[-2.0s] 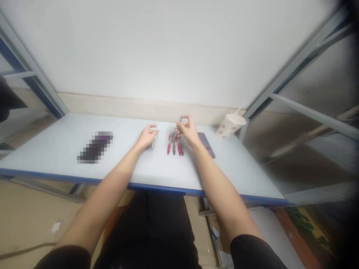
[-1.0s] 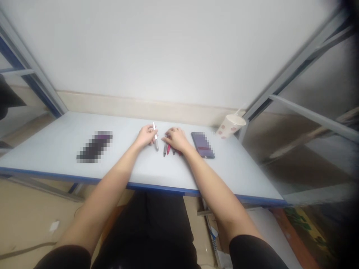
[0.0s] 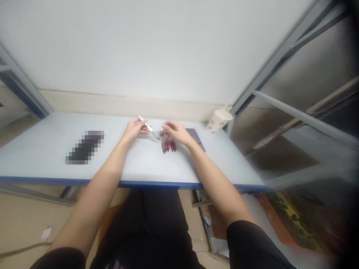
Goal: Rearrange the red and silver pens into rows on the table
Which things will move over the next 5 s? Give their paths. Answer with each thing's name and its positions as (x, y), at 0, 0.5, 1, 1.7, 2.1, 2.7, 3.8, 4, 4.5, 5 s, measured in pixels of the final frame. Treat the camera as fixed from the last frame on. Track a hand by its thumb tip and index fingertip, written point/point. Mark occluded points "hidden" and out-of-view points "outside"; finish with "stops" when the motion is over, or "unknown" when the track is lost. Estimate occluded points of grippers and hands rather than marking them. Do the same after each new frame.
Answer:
white pen with silver grip: (149, 128) (155, 124) (154, 124) (159, 125) (162, 125) (161, 124) (154, 126) stops
left hand: (148, 120)/(148, 123) (153, 118)/(151, 122) (151, 116)/(149, 122) (154, 121)/(150, 129) (156, 126)/(152, 130) (155, 126)/(151, 130) (150, 121)/(147, 123) stops
right hand: (161, 127)/(163, 132) (165, 123)/(173, 137) (162, 128)/(164, 129) (169, 127)/(170, 124) (175, 119)/(175, 116) (180, 117)/(181, 116) (162, 128)/(164, 131) (165, 125)/(167, 135) (163, 127)/(165, 131) (161, 129)/(163, 129)

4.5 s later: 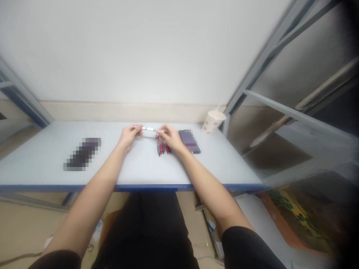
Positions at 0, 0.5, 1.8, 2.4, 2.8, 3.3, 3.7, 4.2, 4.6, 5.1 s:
white pen with silver grip: (149, 129) (149, 132) (154, 129) (149, 138) (150, 143) (151, 144) (151, 144) stops
left hand: (144, 125)/(142, 127) (144, 127)/(143, 128) (156, 125)/(151, 122) (152, 134)/(150, 128) (151, 140)/(151, 133) (152, 140)/(153, 134) (152, 138)/(151, 133) (152, 138)/(152, 134) (154, 137)/(153, 134) (156, 135)/(154, 133)
right hand: (157, 129)/(159, 134) (155, 132)/(157, 132) (152, 133)/(155, 134) (165, 132)/(166, 136) (168, 140)/(167, 142) (167, 132)/(166, 132) (165, 135)/(165, 135) (163, 132)/(164, 131) (170, 137)/(171, 138) (163, 142)/(167, 152)

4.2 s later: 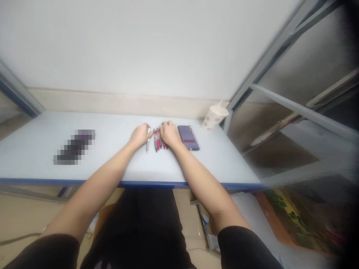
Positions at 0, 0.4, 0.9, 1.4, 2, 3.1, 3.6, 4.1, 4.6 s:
gray and silver pen: (168, 140) (167, 140) (164, 140) (163, 138) (162, 129) (167, 127) (167, 125) (153, 132) (153, 135)
left hand: (150, 132)/(149, 128) (152, 131)/(150, 129) (154, 129)/(152, 127) (158, 132)/(158, 129) (159, 134)/(160, 129) (161, 136)/(157, 128) (159, 132)/(155, 124) (150, 132)/(150, 135) (149, 133)/(144, 142)
right hand: (162, 126)/(162, 126) (168, 132)/(169, 133) (161, 137)/(164, 148) (160, 137)/(162, 140) (162, 130)/(161, 135) (166, 125)/(165, 129) (166, 124)/(167, 128) (153, 129)/(158, 136) (154, 137)/(156, 139)

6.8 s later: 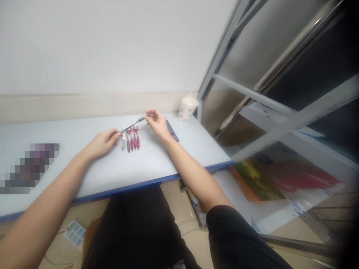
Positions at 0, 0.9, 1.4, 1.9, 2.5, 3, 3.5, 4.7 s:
gray and silver pen: (132, 125) (131, 134) (131, 136) (132, 136) (129, 136) (142, 141) (146, 137) (145, 138)
left hand: (121, 134)/(120, 139) (124, 138)/(126, 137) (125, 139)/(128, 141) (127, 140)/(129, 143) (124, 137)/(124, 133) (139, 126)/(134, 120) (136, 133)/(132, 134) (137, 139)/(133, 143)
right hand: (144, 116)/(146, 114) (133, 129)/(140, 138) (133, 132)/(139, 138) (132, 134)/(140, 143) (132, 137)/(139, 144) (136, 135)/(134, 127) (143, 129)/(143, 122) (144, 131)/(143, 124)

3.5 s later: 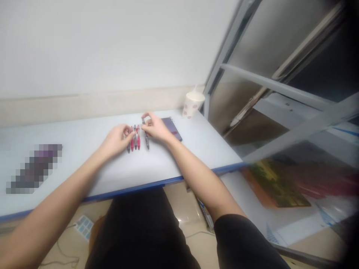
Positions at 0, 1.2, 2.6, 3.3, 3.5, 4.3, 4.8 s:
red and silver pen: (139, 137) (136, 137) (137, 133) (136, 132) (135, 131) (133, 128) (134, 127)
left hand: (136, 133)/(132, 134) (137, 139)/(134, 143) (137, 136)/(135, 141) (135, 135)/(133, 140) (135, 135)/(133, 140) (133, 132)/(132, 137) (135, 132)/(133, 136)
right hand: (143, 128)/(142, 120) (145, 130)/(144, 123) (143, 128)/(142, 124) (146, 128)/(146, 125) (151, 124)/(147, 124) (144, 139)/(155, 140) (153, 140)/(156, 143)

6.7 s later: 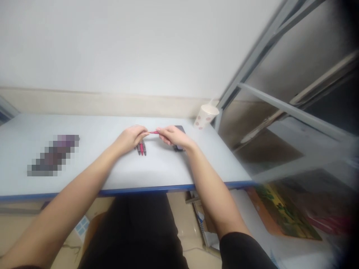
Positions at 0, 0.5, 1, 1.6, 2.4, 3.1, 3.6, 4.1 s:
right hand: (156, 129)/(166, 141) (153, 134)/(157, 135) (156, 135)/(161, 132) (167, 119)/(166, 119) (159, 125)/(164, 134) (159, 126)/(163, 136) (155, 130)/(161, 136) (156, 124)/(164, 136)

